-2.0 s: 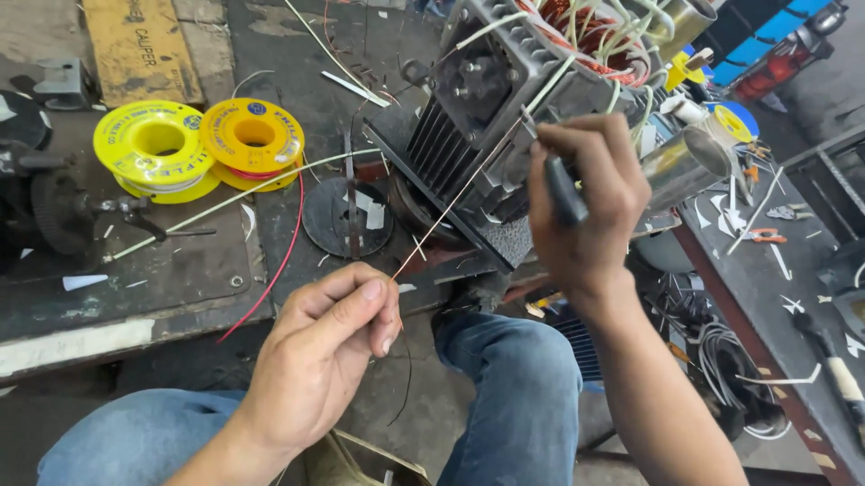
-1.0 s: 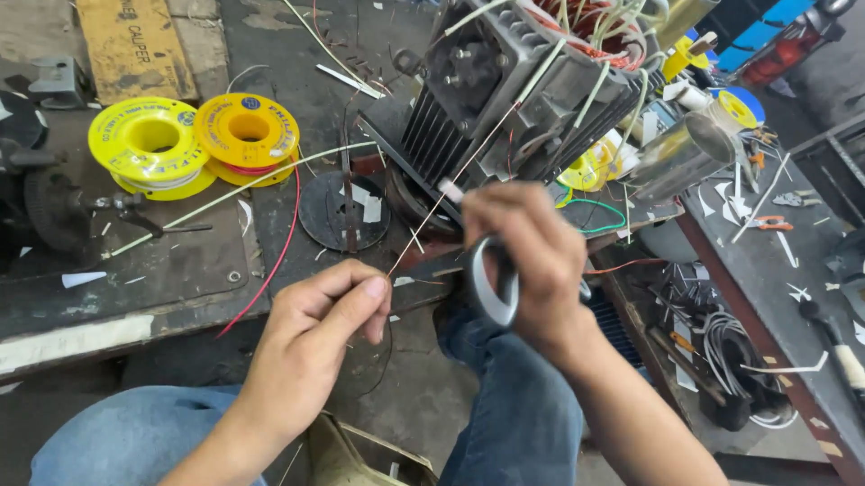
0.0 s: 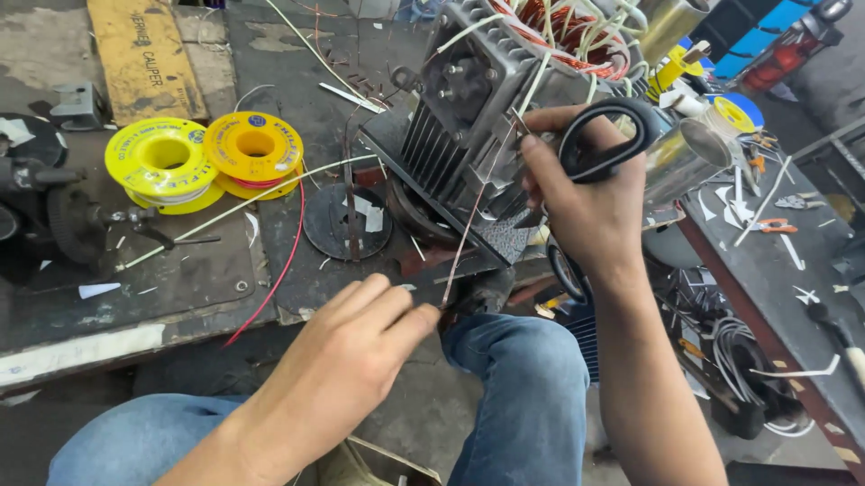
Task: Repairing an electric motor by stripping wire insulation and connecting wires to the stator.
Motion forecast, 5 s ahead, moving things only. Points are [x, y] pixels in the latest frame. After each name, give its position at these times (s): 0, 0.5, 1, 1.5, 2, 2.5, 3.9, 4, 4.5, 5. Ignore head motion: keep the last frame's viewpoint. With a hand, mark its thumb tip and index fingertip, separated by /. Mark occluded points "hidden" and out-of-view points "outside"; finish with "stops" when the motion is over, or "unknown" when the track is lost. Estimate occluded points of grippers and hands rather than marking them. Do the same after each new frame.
black and gray handled scissors: [584, 173] [597, 178] [567, 221] [540, 331] [563, 379] [506, 316] [700, 197] [720, 177] [500, 264] [523, 232]
thin copper lead wire: [459, 252] [485, 248] [478, 267] [474, 265] [493, 278] [472, 275] [403, 209] [398, 229] [413, 245] [417, 250]
left hand: [421, 335]/[432, 317] [466, 338]/[463, 314] [458, 369]/[467, 345] [450, 380]/[466, 355] [457, 381]/[484, 370] [435, 363]/[461, 353] [388, 285]/[370, 272] [377, 287]/[372, 294] [358, 287]/[385, 310] [361, 292]/[390, 311]
right hand: [528, 140]/[526, 131] [531, 159]/[526, 152] [531, 193]/[519, 182] [511, 311]/[485, 278] [508, 327]/[506, 314] [479, 265]/[470, 246] [622, 154]/[626, 149] [629, 133]/[633, 126] [474, 220]/[472, 207] [506, 171]/[506, 154]

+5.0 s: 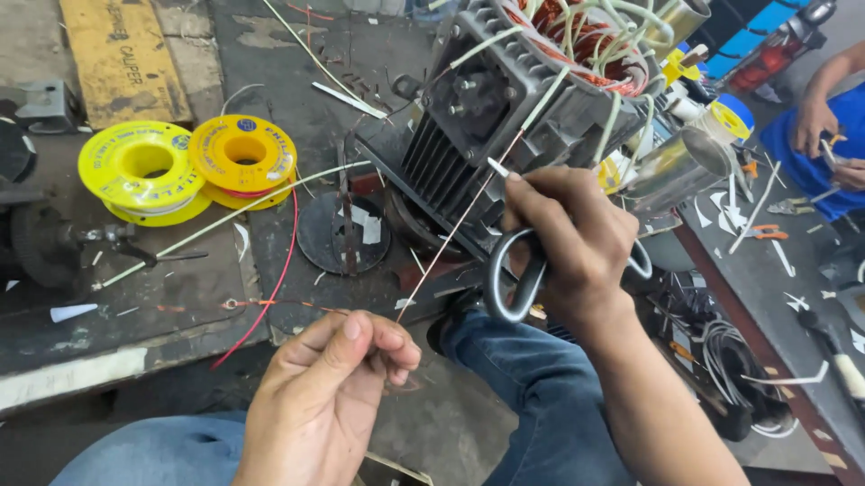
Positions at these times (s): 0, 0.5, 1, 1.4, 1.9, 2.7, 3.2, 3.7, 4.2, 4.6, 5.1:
black and gray handled scissors: [538, 261] [547, 259] [551, 269] [551, 239] [582, 215] [636, 213] [635, 306] [543, 253] [542, 269] [556, 247] [539, 269]
thin copper lead wire: [423, 277] [435, 288] [447, 281] [442, 270] [435, 237] [388, 176] [439, 261] [429, 264] [445, 276] [436, 272] [443, 278]
left hand: [362, 324]/[393, 344] [410, 344]/[425, 358] [437, 361]/[432, 354] [434, 357]/[425, 344] [398, 322]/[405, 325] [342, 206]/[316, 183] [406, 298]/[377, 366] [400, 297]/[389, 363] [424, 320]/[402, 393] [409, 309]/[393, 375] [432, 326]/[395, 379]
right hand: [520, 195]/[521, 176] [511, 210]/[505, 210] [516, 206]/[506, 183] [532, 221]/[522, 177] [532, 174]/[548, 116] [572, 178]/[578, 159] [609, 239]/[615, 206] [525, 175]/[529, 166] [530, 228]/[524, 185] [531, 182]/[529, 177] [515, 200]/[518, 192]

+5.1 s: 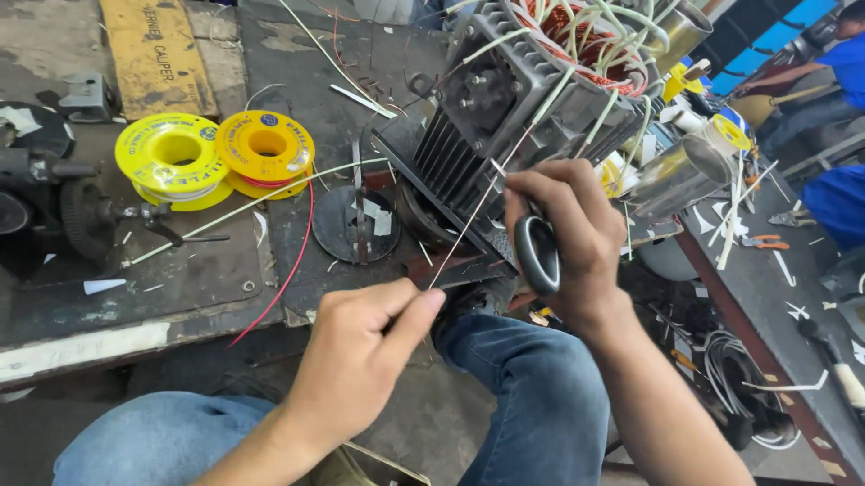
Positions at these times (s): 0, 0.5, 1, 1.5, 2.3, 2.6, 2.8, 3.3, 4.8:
black and gray handled scissors: [538, 247] [533, 302] [577, 219] [582, 231] [605, 256] [565, 218] [569, 209] [564, 208] [590, 190]
thin copper lead wire: [449, 254] [446, 258] [451, 262] [540, 230] [485, 229] [481, 220] [480, 227] [467, 221] [464, 221]
left hand: [438, 297]/[402, 346] [437, 300]/[399, 338] [444, 310]/[417, 358] [573, 310]/[607, 273] [440, 212]/[470, 243] [433, 208]/[468, 236] [432, 210]/[469, 238] [455, 241]/[459, 246] [416, 210]/[446, 231]
right hand: [517, 183]/[520, 175] [508, 259]/[489, 228] [533, 180]/[538, 180] [530, 200]/[552, 146] [570, 180]/[578, 181] [538, 156]/[551, 162] [545, 148]/[558, 161] [539, 155]/[549, 162] [553, 152]/[564, 164]

